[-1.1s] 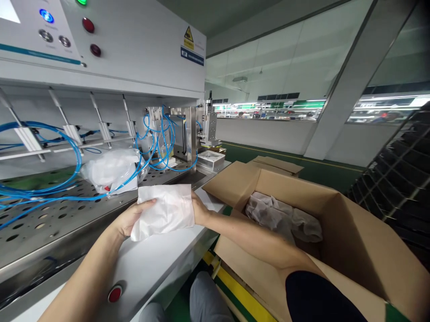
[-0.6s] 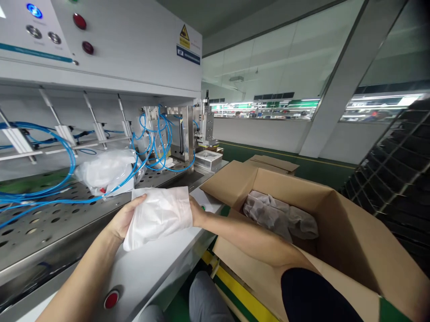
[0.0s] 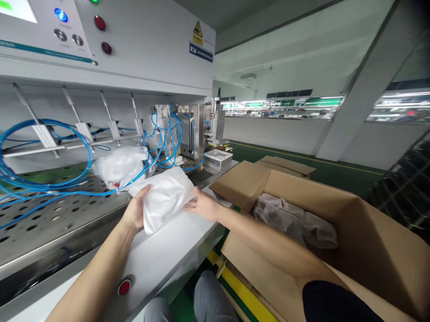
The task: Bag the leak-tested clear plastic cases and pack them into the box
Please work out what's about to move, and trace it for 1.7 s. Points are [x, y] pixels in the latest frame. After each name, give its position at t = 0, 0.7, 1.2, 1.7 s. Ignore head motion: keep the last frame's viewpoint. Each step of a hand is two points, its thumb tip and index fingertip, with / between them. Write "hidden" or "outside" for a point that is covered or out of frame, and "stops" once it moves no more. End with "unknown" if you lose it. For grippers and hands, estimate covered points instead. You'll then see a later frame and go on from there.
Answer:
white bag with clear plastic case: [166, 198] [168, 192] [167, 193] [177, 192]
left hand: [152, 189]/[159, 184] [153, 190]/[159, 183] [154, 192]/[160, 183] [161, 192]/[164, 195]
right hand: [193, 186]/[185, 190] [179, 175]/[182, 174] [180, 178]/[183, 181] [182, 173]/[191, 177]

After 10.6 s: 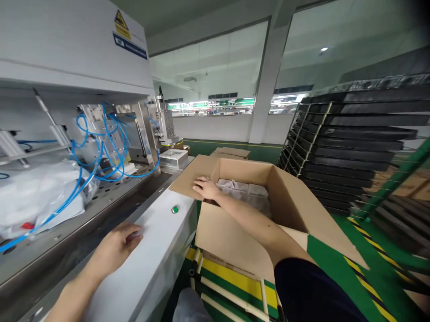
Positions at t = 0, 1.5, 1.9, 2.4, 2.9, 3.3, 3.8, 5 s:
right hand: [193, 187]/[192, 183] [199, 182]/[200, 179] stops

